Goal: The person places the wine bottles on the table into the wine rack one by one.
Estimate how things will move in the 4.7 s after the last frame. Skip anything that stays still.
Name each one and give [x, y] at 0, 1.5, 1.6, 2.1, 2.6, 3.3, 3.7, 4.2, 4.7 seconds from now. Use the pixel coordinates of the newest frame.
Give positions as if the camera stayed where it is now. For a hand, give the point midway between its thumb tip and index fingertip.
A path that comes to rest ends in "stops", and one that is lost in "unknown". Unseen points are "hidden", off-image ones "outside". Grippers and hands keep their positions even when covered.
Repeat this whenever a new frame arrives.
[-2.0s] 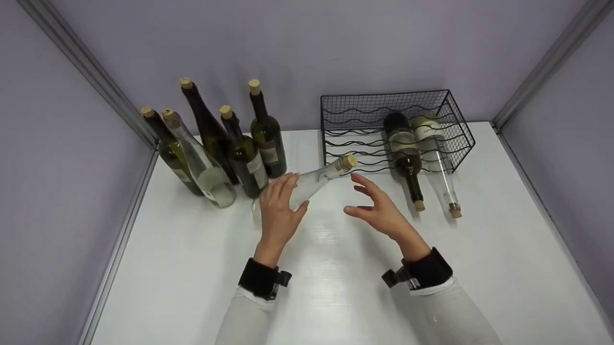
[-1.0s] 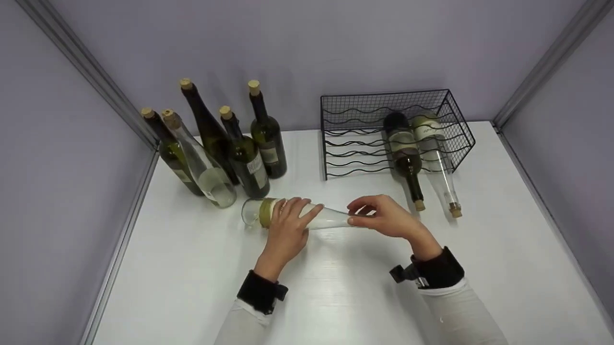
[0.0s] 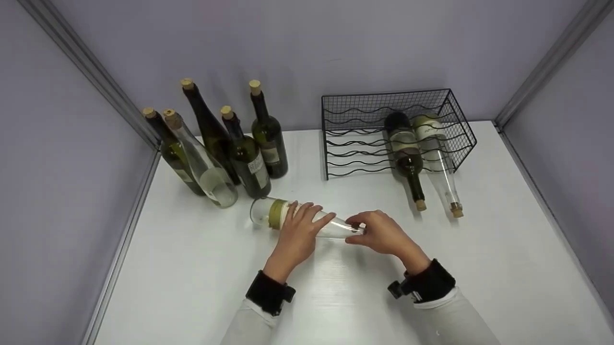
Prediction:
clear glass wine bottle with white and gold label: [307, 219] [353, 209] [358, 208] [376, 200] [377, 193] [382, 182] [379, 177] [376, 171] [376, 166]
left hand: [323, 220] [339, 221] [342, 221] unknown
right hand: [346, 231] [392, 231] [397, 231] [411, 225] [410, 220] [402, 214] [394, 209] [386, 200] [384, 194]

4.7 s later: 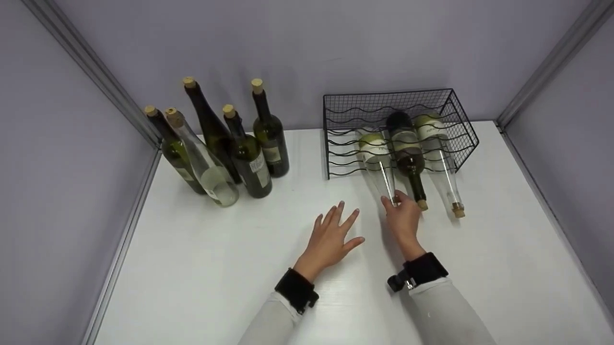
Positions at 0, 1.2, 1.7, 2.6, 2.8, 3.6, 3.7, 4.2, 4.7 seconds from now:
right hand: [385, 193] [383, 186] [382, 186] [383, 187] [380, 189] [359, 192] [353, 193] [324, 205] [318, 201]

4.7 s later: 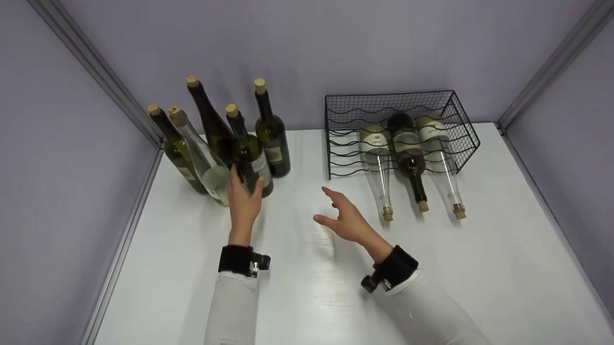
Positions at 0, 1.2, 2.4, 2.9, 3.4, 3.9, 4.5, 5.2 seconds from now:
dark green wine bottle with grey label: [251, 157] [254, 160] [286, 186] [292, 194] [295, 200] [302, 203] [319, 203] [348, 206]
left hand: [248, 169] [256, 163] [283, 185] [292, 193] [299, 200] [299, 204] [303, 207] [319, 214]
right hand: [320, 201] [316, 198] [318, 195] [319, 212] [326, 219] [330, 227] [348, 231] [374, 234]

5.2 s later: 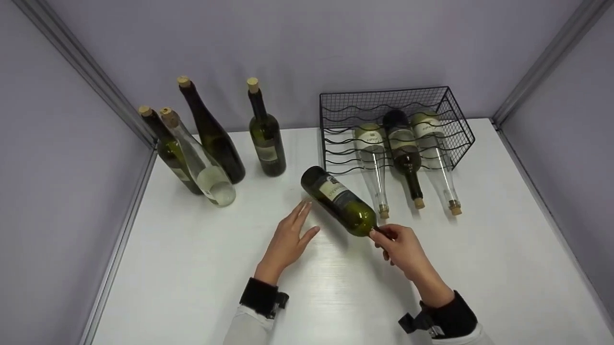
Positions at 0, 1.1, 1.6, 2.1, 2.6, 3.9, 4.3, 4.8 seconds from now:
dark green wine bottle with grey label: [343, 204] [363, 188] [355, 180] [348, 174] [346, 164] [341, 157] stops
right hand: [370, 232] [381, 219] [368, 211] [357, 204] [352, 193] [345, 184] stops

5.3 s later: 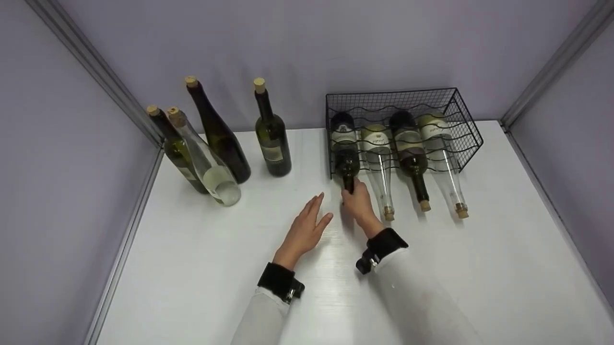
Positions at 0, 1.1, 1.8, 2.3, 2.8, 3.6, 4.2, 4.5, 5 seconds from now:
clear glass wine bottle with white and gold label: [208, 164] [208, 164] [208, 164] [208, 164] [208, 164] [207, 164] [208, 164] [210, 168] [217, 175]
left hand: [328, 202] [318, 201] [294, 199] [259, 194] [226, 196] [209, 176] [216, 170] [218, 174] [223, 180]
right hand: [348, 181] [343, 186] [323, 193] [310, 201] [302, 205] [286, 213] stops

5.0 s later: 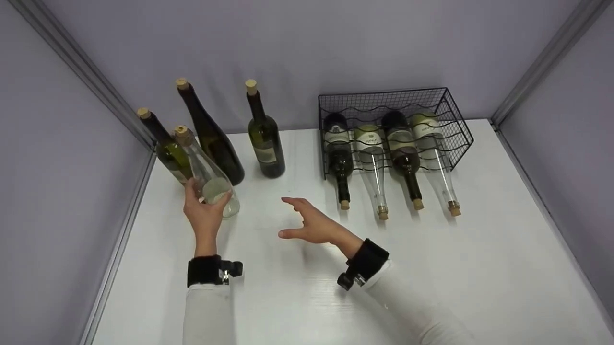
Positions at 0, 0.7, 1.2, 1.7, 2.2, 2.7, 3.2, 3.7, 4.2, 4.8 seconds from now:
clear glass wine bottle with white and gold label: [210, 177] [239, 181] [255, 194] [259, 201] [262, 209] [269, 211] [273, 208] [282, 198] [299, 191] [333, 167]
left hand: [216, 183] [238, 188] [248, 194] [251, 200] [260, 207] [268, 210] [271, 207] [273, 200] [281, 199] [304, 203]
right hand: [283, 214] [285, 203] [290, 193] [301, 200] [301, 221] [308, 223] [310, 222] [319, 220] [340, 218] [368, 204]

